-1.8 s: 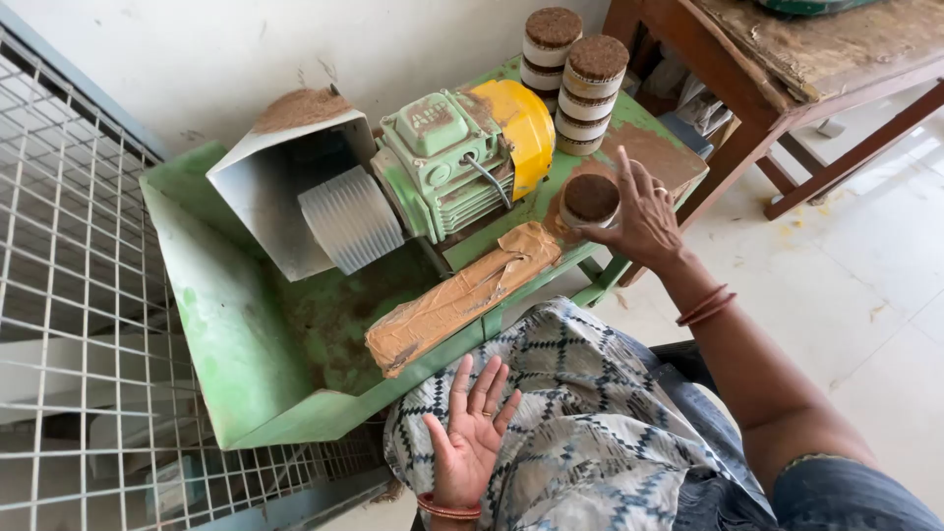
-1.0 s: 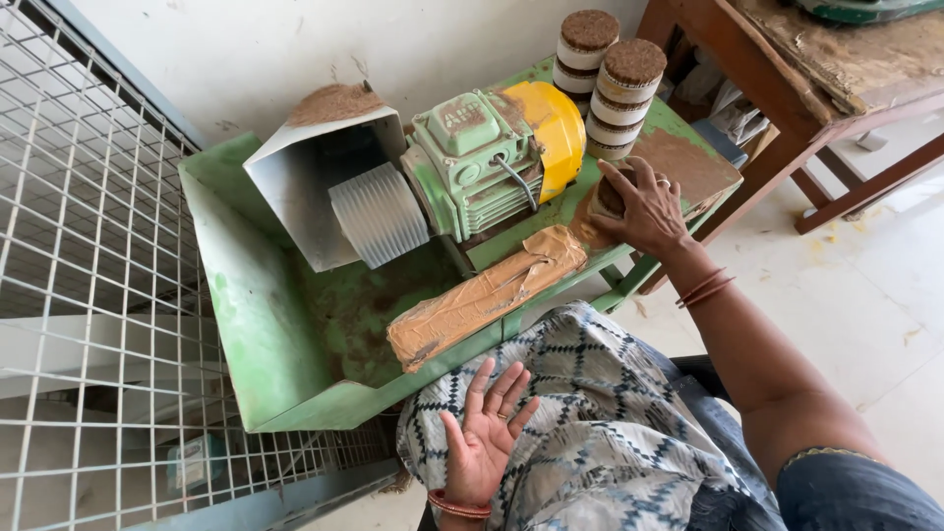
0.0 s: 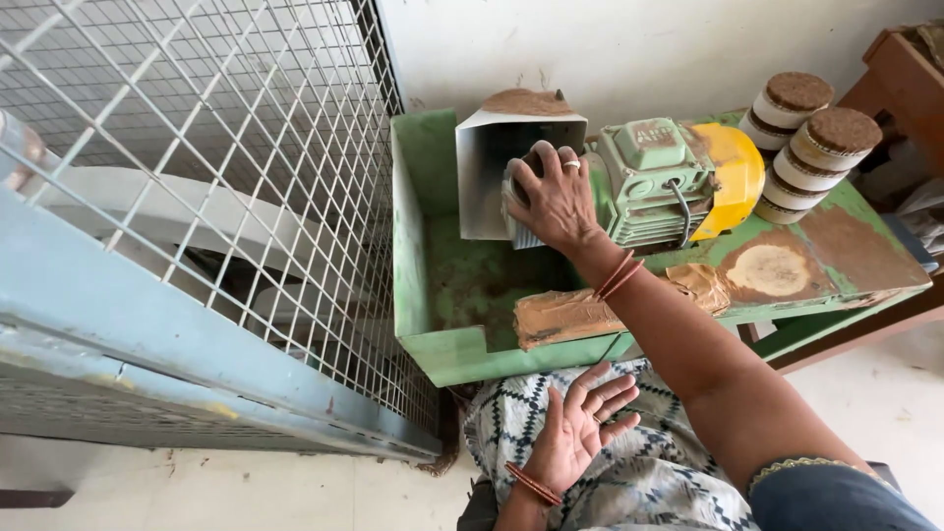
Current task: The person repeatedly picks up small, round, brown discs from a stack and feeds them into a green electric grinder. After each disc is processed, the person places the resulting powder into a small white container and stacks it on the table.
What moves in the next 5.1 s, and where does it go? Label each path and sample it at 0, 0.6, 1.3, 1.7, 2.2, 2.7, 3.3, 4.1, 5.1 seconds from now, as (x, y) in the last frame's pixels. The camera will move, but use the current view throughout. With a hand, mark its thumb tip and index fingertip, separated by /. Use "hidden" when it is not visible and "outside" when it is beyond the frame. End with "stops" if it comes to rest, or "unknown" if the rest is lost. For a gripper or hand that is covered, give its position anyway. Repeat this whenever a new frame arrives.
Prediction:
brown disc with white band: (531, 183) (532, 179) (560, 191) (535, 177) (582, 262) (755, 252) (770, 256) (861, 238) (861, 238)
brown disc with white band: (836, 140) (836, 140) (836, 140) (836, 140) (836, 140) (836, 140) (836, 140) (881, 141) (507, 193)
left hand: (547, 386)/(608, 364) (545, 387)/(604, 364) (546, 387)/(608, 366) (550, 387)/(610, 365) (555, 381)/(616, 364) (552, 374)/(611, 357) (533, 374)/(589, 359) (529, 371)/(583, 357) (523, 379)/(578, 372)
right hand: (508, 201)/(512, 167) (508, 192)/(514, 155) (532, 207)/(540, 174) (510, 191)/(515, 157) (569, 266)/(573, 231) (746, 247)/(759, 221) (753, 251)/(776, 213) (868, 163)/(906, 125) (494, 203)/(496, 166)

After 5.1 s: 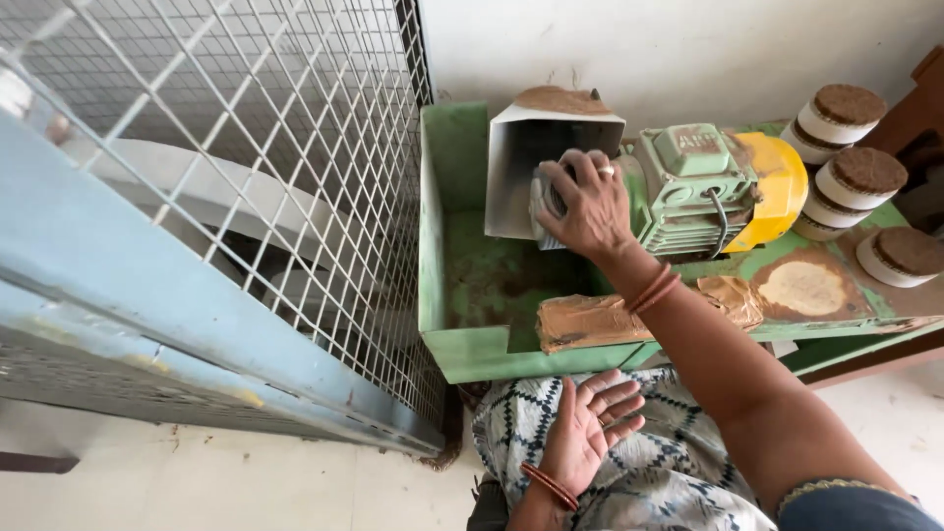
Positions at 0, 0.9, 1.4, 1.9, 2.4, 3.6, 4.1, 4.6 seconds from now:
brown disc with white band: (558, 192) (590, 185) (593, 215) (590, 235) (583, 216) (588, 211) (577, 179) (601, 149)
left hand: (563, 379)/(618, 377) (568, 376)/(599, 378) (574, 380)/(601, 379) (568, 380)/(596, 379) stops
right hand: (544, 201)/(549, 164) (565, 196)/(569, 155) (570, 228)/(571, 190) (568, 251)/(567, 210) (559, 232)/(559, 191) (563, 222)/(566, 186) (551, 190)/(556, 149) (569, 160)/(579, 122)

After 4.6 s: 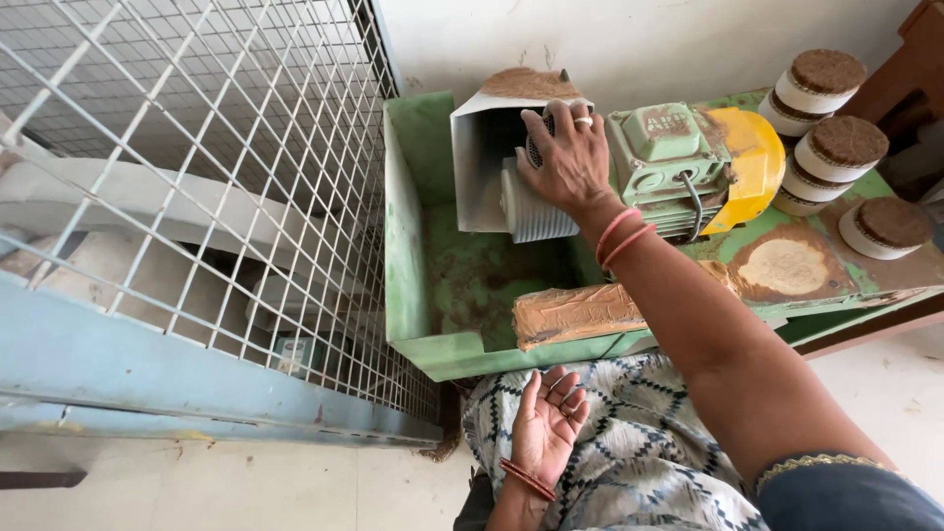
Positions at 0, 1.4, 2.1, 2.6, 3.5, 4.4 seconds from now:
brown disc with white band: (552, 140) (544, 217) (542, 228) (554, 194) (545, 159) (538, 209)
right hand: (521, 153)/(526, 113) (519, 228)/(514, 187) (519, 239)/(514, 202) (531, 206)/(532, 165) (516, 173)/(515, 133) (513, 214)/(507, 179)

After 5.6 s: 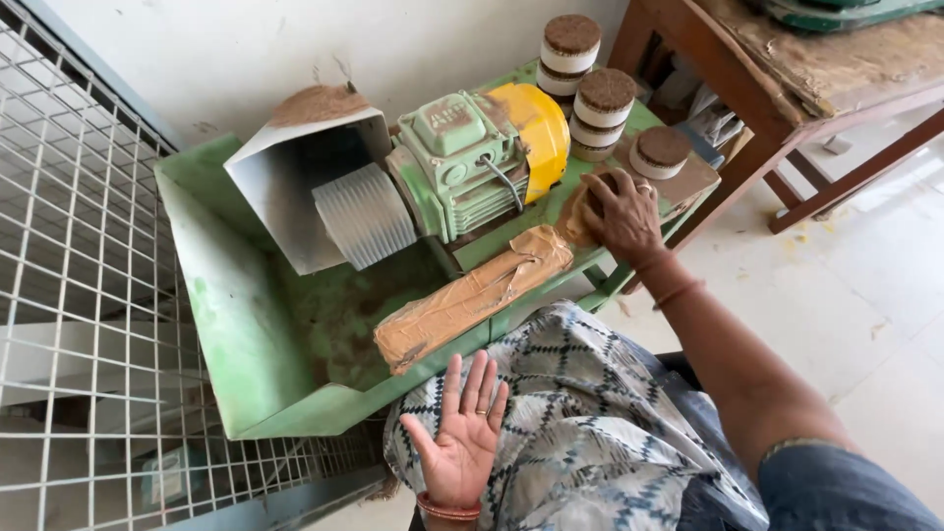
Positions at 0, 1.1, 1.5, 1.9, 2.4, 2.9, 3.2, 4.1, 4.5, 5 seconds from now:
brown disc with white band: (602, 202) (604, 194) (618, 195) (602, 199) (370, 216) (381, 246) (343, 208) (424, 261) (596, 186) (593, 202)
left hand: (398, 416)/(459, 355) (400, 411)/(456, 363) (403, 410)/(457, 365) (403, 413)/(455, 368) (394, 420)/(446, 374) (398, 417)/(452, 375) (393, 420)/(445, 375) (409, 406)/(461, 367) (402, 403)/(455, 364) (400, 401)/(453, 362)
right hand: (588, 205)/(591, 169) (578, 203)/(591, 163) (583, 211)/(588, 173) (575, 216)/(583, 188) (343, 254)/(322, 218) (355, 279)/(335, 247) (319, 242)/(303, 203) (403, 290)/(387, 251) (566, 199)/(573, 164) (570, 223)/(578, 168)

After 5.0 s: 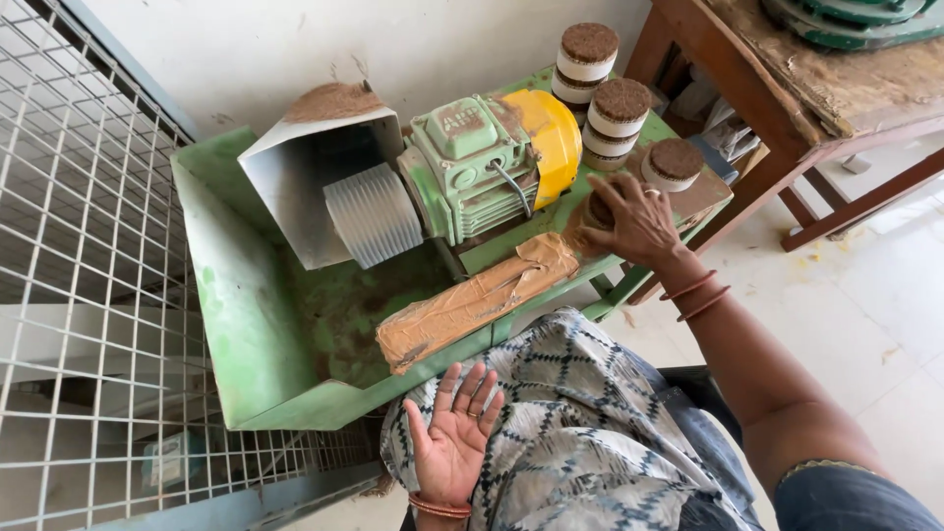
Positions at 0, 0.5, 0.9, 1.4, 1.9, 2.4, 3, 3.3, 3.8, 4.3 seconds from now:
brown disc with white band: (608, 208) (668, 161) (695, 154) stops
brown disc with white band: (619, 108) (619, 108) (619, 108) (653, 136) (510, 222) (341, 204) (344, 200) (358, 259) (339, 232) (334, 211)
left hand: (404, 401)/(459, 365) (401, 401)/(456, 363) (403, 401)/(455, 363) (410, 404)/(463, 368) (408, 412)/(461, 376) (398, 423)/(450, 388) stops
right hand: (584, 230)/(595, 174) (628, 177)/(653, 139) (608, 137)/(680, 65) (646, 157)/(651, 121) (539, 177)/(490, 175) (323, 228)/(313, 178) (320, 219)/(312, 165) (341, 277)/(319, 239) (321, 251)/(298, 214) (312, 228)/(292, 191)

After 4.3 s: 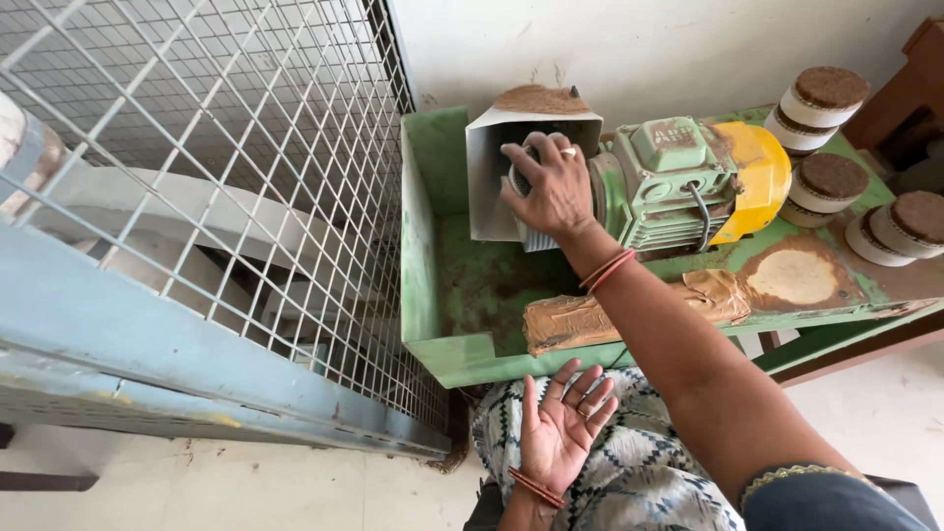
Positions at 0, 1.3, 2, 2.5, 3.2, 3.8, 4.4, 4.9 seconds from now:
brown disc with white band: (531, 174) (531, 210) (547, 226) (561, 215) (548, 233) (546, 209) (551, 209) (545, 224)
right hand: (506, 185)/(504, 149) (512, 221)/(508, 183) (526, 240)/(521, 203) (537, 225)/(534, 189) (527, 237)/(522, 202) (523, 219)/(520, 182) (527, 215)/(526, 179) (523, 234)/(519, 198)

